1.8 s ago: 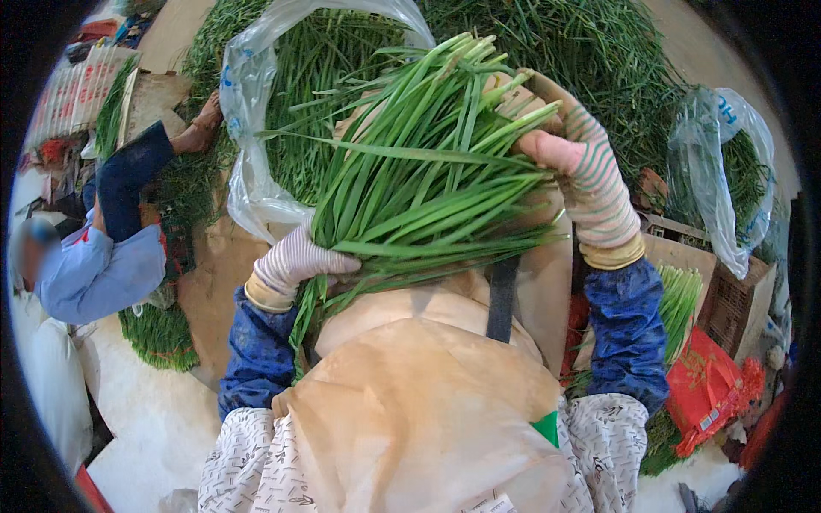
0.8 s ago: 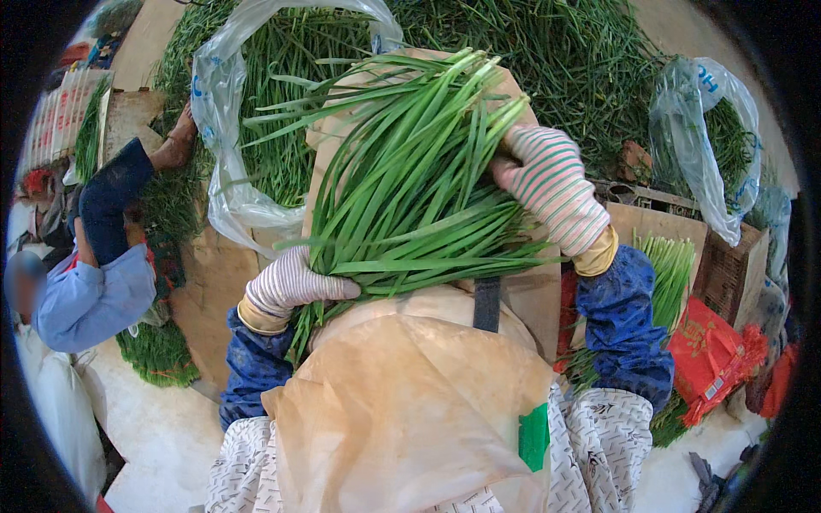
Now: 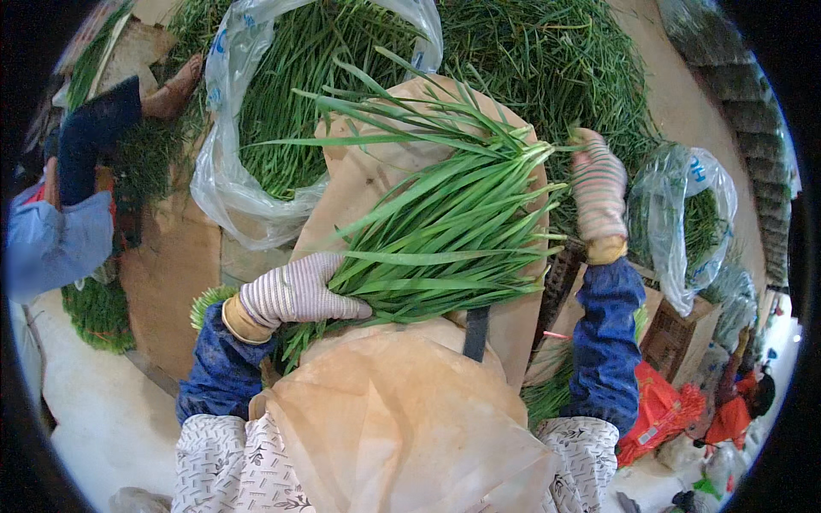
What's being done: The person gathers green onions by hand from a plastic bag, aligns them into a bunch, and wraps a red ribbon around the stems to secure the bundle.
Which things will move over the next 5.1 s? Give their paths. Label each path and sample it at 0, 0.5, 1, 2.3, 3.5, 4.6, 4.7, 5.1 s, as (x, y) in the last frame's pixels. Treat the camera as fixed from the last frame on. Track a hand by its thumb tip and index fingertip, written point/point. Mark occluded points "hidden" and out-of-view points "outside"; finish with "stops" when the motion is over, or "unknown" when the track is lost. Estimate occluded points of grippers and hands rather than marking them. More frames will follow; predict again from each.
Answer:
bunch of green onions: (436, 231) (439, 240) (453, 249) (407, 209) (396, 209) (415, 217) (414, 215) (408, 219)
left hand: (372, 317)/(379, 277) (377, 317)/(390, 282) (380, 320)/(384, 292) (339, 300)/(347, 244) (330, 293)/(336, 244) (345, 296)/(357, 247) (344, 298)/(357, 249) (345, 304)/(360, 246)
right hand: (573, 151)/(578, 137) (450, 148)/(466, 120) (500, 107)/(510, 94) (535, 170)/(522, 152) (531, 198)/(528, 187) (582, 161)/(593, 144) (583, 138)/(590, 111) (475, 137)/(494, 95)

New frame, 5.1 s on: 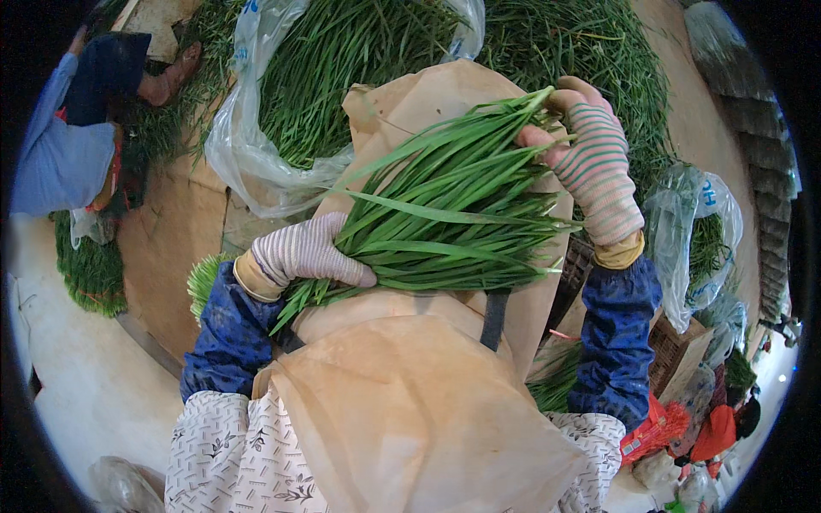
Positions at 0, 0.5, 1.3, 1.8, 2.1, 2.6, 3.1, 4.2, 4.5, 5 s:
bunch of green onions: (449, 205) (451, 220) (443, 215) (484, 146) (505, 143) (475, 207) (483, 213) (486, 209) (475, 210) (479, 207)
left hand: (370, 286)/(391, 227) (372, 295)/(396, 237) (354, 304)/(374, 226) (359, 252)/(392, 172) (316, 161)/(390, 104) (345, 223)/(414, 191) (370, 226)/(424, 194) (368, 227)/(425, 190) (370, 226)/(428, 187) (364, 224)/(413, 178)
right hand: (525, 135)/(548, 97) (517, 137)/(519, 116) (584, 135)/(590, 131) (632, 161)/(626, 156) (597, 169)/(604, 157) (611, 231)/(614, 207) (643, 195)/(648, 188) (641, 167)/(660, 149) (544, 155)/(564, 149) (614, 224)/(646, 179)

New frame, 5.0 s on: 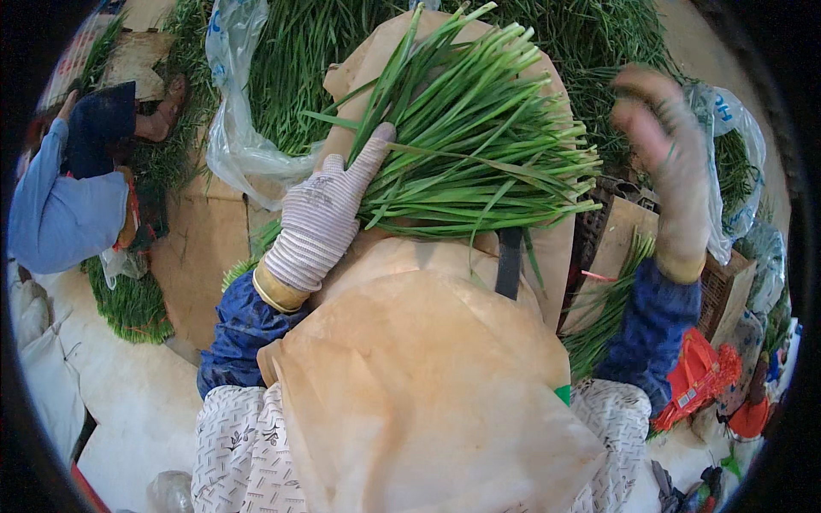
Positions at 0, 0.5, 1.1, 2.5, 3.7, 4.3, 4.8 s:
bunch of green onions: (462, 141) (450, 129) (435, 127) (472, 132) (460, 122) (451, 131) (432, 132)
left hand: (352, 185)/(383, 127) (356, 171)/(350, 109) (355, 179)/(363, 103) (365, 174)/(365, 104) (352, 181)/(368, 108) stops
right hand: (607, 122)/(632, 70) (628, 95)/(607, 81) (501, 168)/(494, 146) (662, 72)/(666, 69) (631, 78)/(644, 49) (553, 47)/(538, 27) (486, 94)/(467, 73)

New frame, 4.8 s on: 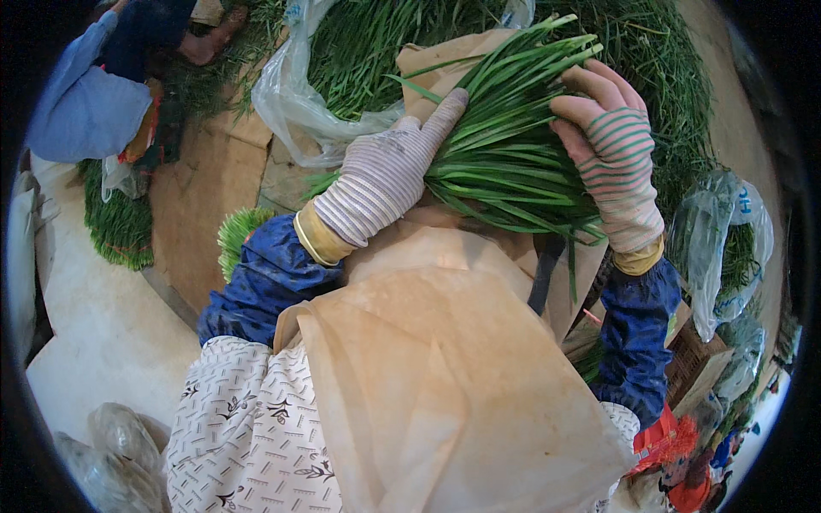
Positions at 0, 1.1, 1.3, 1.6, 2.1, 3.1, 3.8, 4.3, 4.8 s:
bunch of green onions: (507, 141) (522, 143) (513, 144) (522, 134) (514, 159) (534, 108) (687, 159) (693, 201) (498, 149)
left hand: (408, 157)/(453, 95) (418, 155)/(462, 90) (411, 163)/(450, 93) (424, 127)/(455, 52) (417, 146)/(427, 74) (440, 40)/outside (594, 204)/(644, 164) (559, 85)/(575, 25) (426, 92)/(476, 63)
right hand: (565, 125)/(561, 102) (580, 131)/(578, 102) (595, 126)/(602, 96) (486, 244)/(479, 243) (526, 278)/(551, 246) (598, 351)/(527, 295) (700, 204)/(655, 133) (653, 286)/(640, 218) (510, 229)/(554, 141)

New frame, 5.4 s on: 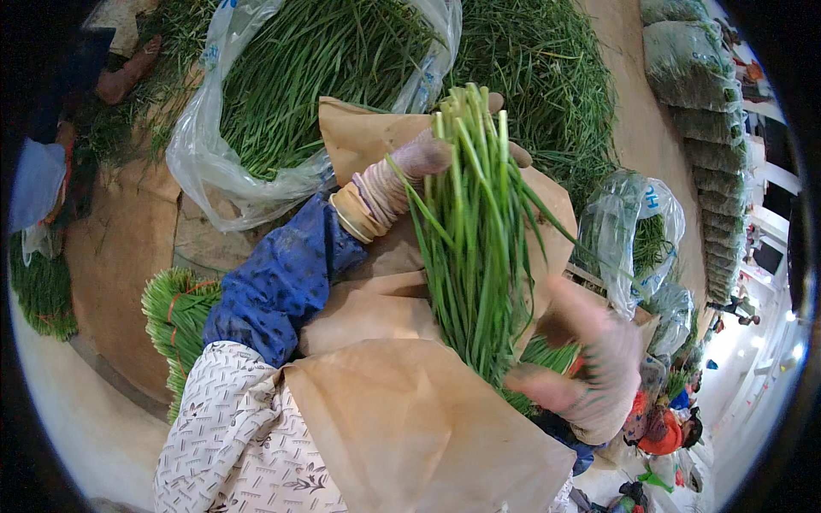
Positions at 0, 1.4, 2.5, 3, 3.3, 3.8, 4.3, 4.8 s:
bunch of green onions: (475, 237) (511, 266) (511, 277) (510, 273) (511, 277) (510, 286) (505, 285) (498, 276)
left hand: (449, 134)/(503, 103) (546, 210)/(568, 197) (561, 221)/(570, 182) (563, 204)/(563, 171) (565, 212)/(567, 172) (565, 239)/(578, 190) (562, 232)/(569, 207) (545, 192)/(547, 141)
right hand: (504, 379)/(549, 268) (537, 133)/(517, 118) (577, 155)/(554, 136) (588, 235)/(607, 182) (569, 261)/(571, 242) (611, 122)/(615, 103) (565, 171)/(536, 153) (497, 247)/(553, 195)

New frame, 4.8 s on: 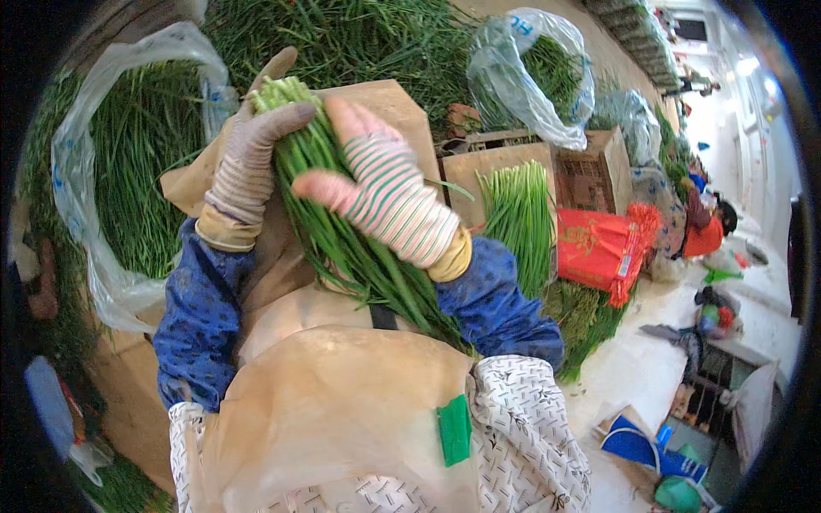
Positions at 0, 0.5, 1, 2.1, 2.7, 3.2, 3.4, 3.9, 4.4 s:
bunch of green onions: (340, 212) (352, 180) (583, 225) (514, 233) (513, 241) (500, 244) stops
left hand: (307, 107)/(298, 62) (366, 73)/(342, 19) (647, 186)/(634, 147) (529, 228)/(524, 215) (539, 233)/(546, 222) (535, 233)/(543, 214) (532, 233)/(545, 215) (525, 231)/(533, 210) (527, 232)/(534, 211)
right hand: (294, 194)/(336, 98) (327, 242)/(396, 116) (562, 239)/(562, 178) (533, 233)/(552, 212) (516, 164)/(508, 156) (532, 223)/(537, 215) (527, 233)/(528, 223) (538, 225)/(548, 215) (539, 211)/(540, 202)

